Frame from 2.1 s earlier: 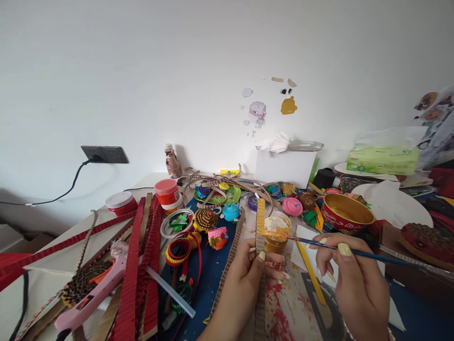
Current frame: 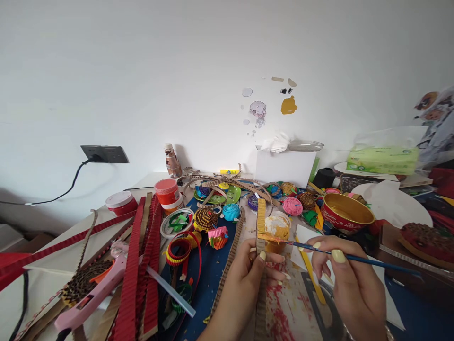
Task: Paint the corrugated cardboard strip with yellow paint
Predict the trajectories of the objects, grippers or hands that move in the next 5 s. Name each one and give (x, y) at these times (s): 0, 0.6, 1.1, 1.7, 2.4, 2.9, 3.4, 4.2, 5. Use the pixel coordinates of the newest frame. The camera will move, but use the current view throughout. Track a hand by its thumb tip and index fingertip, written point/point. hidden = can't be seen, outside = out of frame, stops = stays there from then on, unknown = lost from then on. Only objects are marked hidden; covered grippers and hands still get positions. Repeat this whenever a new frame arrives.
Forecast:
blue-handled paintbrush: (338, 254) (336, 252) (339, 252) (345, 252) (343, 251) (348, 252) (353, 251) (355, 250) (346, 241)
right hand: (336, 256)/(318, 251) (333, 253)/(316, 246) (336, 250)/(320, 246) (343, 252)/(326, 248) (339, 251)/(322, 247) (344, 250)/(327, 248) (346, 249)/(330, 247) (350, 248)/(333, 247) (344, 237)/(327, 238)

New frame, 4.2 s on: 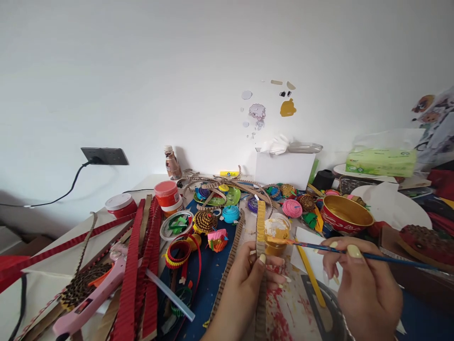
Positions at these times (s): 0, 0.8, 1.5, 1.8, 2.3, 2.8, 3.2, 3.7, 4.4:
blue-handled paintbrush: (354, 253) (345, 244) (338, 244) (339, 244) (339, 245) (353, 246) (351, 246) (351, 249) (353, 252)
right hand: (348, 251)/(331, 250) (343, 240)/(326, 241) (336, 240)/(322, 246) (338, 241)/(324, 244) (339, 241)/(326, 244) (352, 243)/(339, 244) (349, 242)/(334, 241) (350, 243)/(334, 243) (350, 246)/(334, 246)

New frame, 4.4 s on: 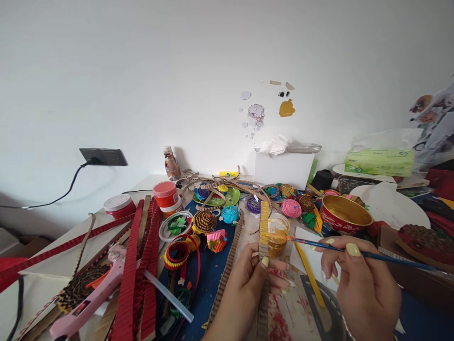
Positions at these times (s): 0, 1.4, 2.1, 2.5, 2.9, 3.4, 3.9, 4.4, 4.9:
blue-handled paintbrush: (352, 252) (355, 254) (345, 256) (354, 257) (351, 256) (346, 256) (351, 256) (347, 259) (356, 261)
right hand: (348, 246)/(333, 247) (351, 249)/(336, 250) (345, 254)/(327, 252) (347, 254)/(331, 252) (346, 253)/(329, 252) (346, 254)/(327, 251) (348, 253)/(331, 252) (347, 259)/(326, 258) (352, 258)/(335, 258)

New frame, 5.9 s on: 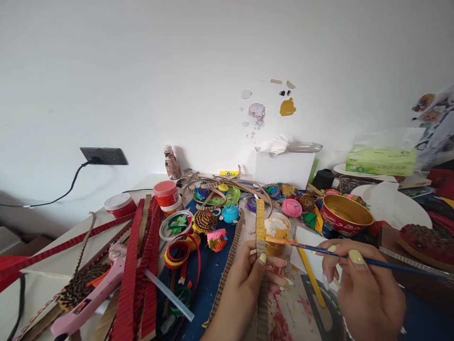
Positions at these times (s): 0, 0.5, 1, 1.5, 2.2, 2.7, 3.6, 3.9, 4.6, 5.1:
blue-handled paintbrush: (355, 259) (354, 258) (348, 261) (342, 260) (347, 259) (342, 261) (338, 256) (348, 252) (342, 250) (352, 250)
right hand: (350, 255)/(334, 254) (350, 255)/(332, 255) (345, 260)/(326, 257) (343, 261)/(322, 258) (347, 258)/(328, 256) (340, 260)/(321, 255) (337, 254)/(320, 250) (346, 249)/(329, 248) (339, 248)/(321, 247) (348, 245)/(334, 244)

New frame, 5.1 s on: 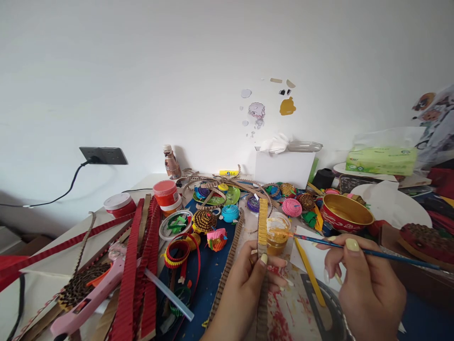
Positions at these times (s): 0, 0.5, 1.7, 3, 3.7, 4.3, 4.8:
blue-handled paintbrush: (352, 249) (342, 244) (336, 244) (336, 244) (331, 243) (337, 246) (335, 246)
right hand: (349, 244)/(334, 243) (342, 240)/(330, 242) (336, 240)/(323, 244) (336, 240)/(324, 246) (331, 241)/(319, 244) (336, 245)/(322, 244) (335, 244)/(322, 243)

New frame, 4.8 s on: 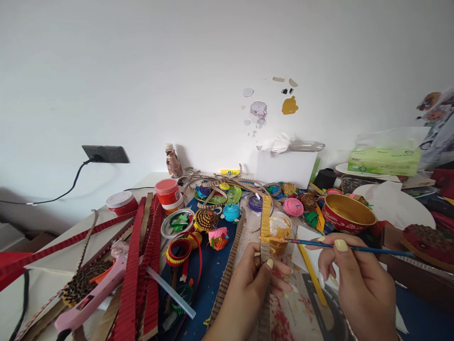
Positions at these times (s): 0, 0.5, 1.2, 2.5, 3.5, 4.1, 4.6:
blue-handled paintbrush: (338, 246) (339, 247) (350, 247) (341, 248) (335, 247) (334, 247) (341, 250)
left hand: (276, 258)/(276, 256) (276, 258)/(275, 256) (273, 257)/(274, 255) (273, 256)/(273, 255) (274, 257)/(274, 254) (273, 256)/(272, 253) (273, 253)/(270, 249)
right hand: (338, 244)/(324, 243) (337, 245)/(324, 245) (348, 241)/(335, 243) (341, 246)/(329, 252) (333, 245)/(322, 247) (334, 245)/(324, 250) (341, 245)/(326, 249)

